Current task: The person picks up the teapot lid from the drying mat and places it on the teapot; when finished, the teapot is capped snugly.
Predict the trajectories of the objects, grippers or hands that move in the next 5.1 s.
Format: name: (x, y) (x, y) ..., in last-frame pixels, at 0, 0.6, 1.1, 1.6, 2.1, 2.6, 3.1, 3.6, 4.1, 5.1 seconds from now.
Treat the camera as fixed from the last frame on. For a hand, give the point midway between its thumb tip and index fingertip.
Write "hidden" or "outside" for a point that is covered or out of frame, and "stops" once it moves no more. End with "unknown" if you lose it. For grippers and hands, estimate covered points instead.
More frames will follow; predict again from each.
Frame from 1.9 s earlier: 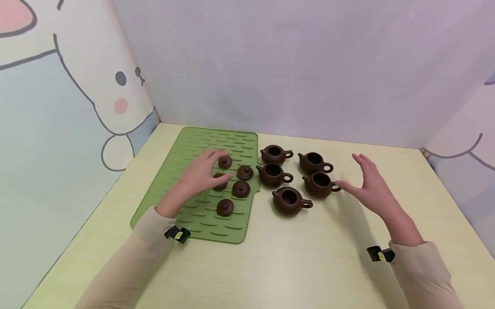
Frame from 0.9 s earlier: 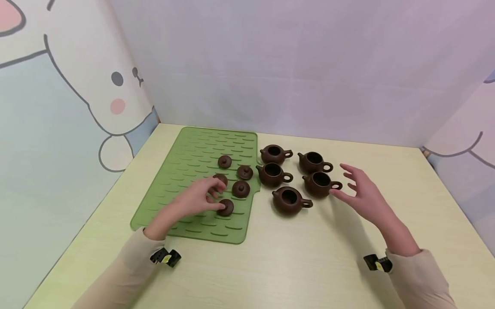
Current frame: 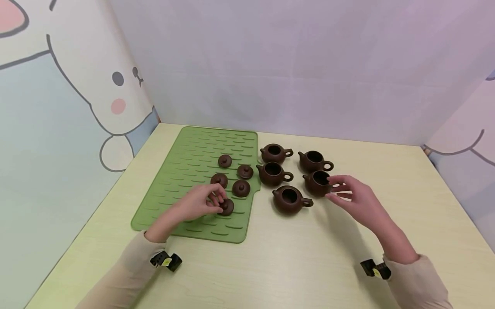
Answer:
brown clay teapot lid: (226, 207) (225, 207) (225, 207) (227, 207) (232, 204) (239, 201) (248, 197) (260, 193) (272, 191) (289, 196)
left hand: (223, 208) (224, 210) (224, 210) (226, 209) (231, 206) (237, 202) (247, 197) (259, 193) (272, 191) (291, 193)
right hand: (330, 190) (318, 201) (315, 204) (310, 205) (308, 203) stops

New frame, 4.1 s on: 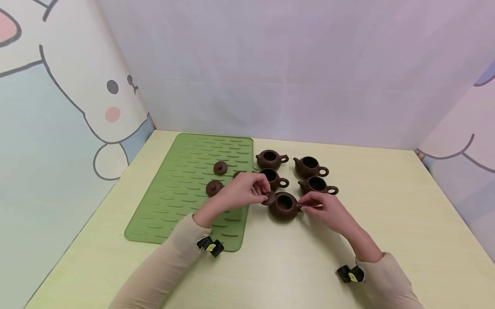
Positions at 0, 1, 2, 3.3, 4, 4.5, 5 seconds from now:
brown clay teapot lid: (268, 197) (285, 202) stops
left hand: (267, 198) (287, 200) (284, 203) (256, 195) (245, 193) (239, 194) (238, 196)
right hand: (302, 208) (302, 208) (304, 208) (317, 203) (323, 199) (327, 195) (332, 191)

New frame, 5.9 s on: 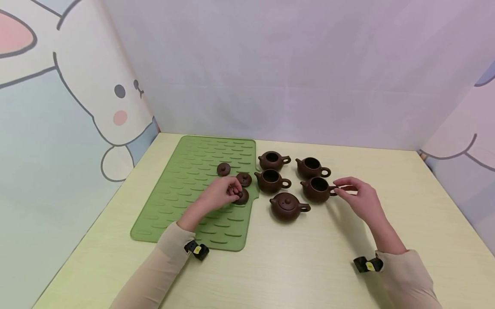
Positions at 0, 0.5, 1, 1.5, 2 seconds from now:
brown clay teapot lid: (241, 196) (241, 195) (244, 192) (252, 186) (266, 181)
left hand: (239, 197) (240, 197) (243, 193) (250, 187) (265, 182)

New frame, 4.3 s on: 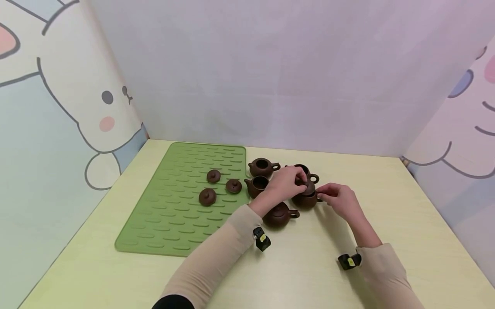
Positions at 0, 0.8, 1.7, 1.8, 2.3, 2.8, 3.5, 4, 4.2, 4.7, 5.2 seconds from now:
left hand: (307, 186) (310, 188) (297, 180) (294, 179) (273, 175) (250, 178) (223, 183) (213, 188) (211, 190) (208, 194) (207, 196)
right hand: (320, 195) (320, 194) (323, 184) (322, 182) (318, 180) (310, 182) (296, 182) (287, 183) (285, 184) (281, 186) (279, 188)

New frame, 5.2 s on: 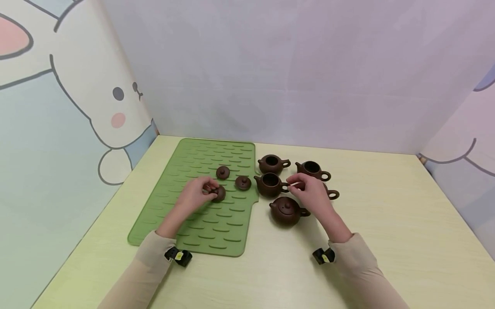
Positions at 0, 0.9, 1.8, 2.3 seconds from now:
brown clay teapot lid: (217, 193) (225, 187) (258, 175) (270, 176)
left hand: (216, 193) (223, 186) (257, 173) (270, 173)

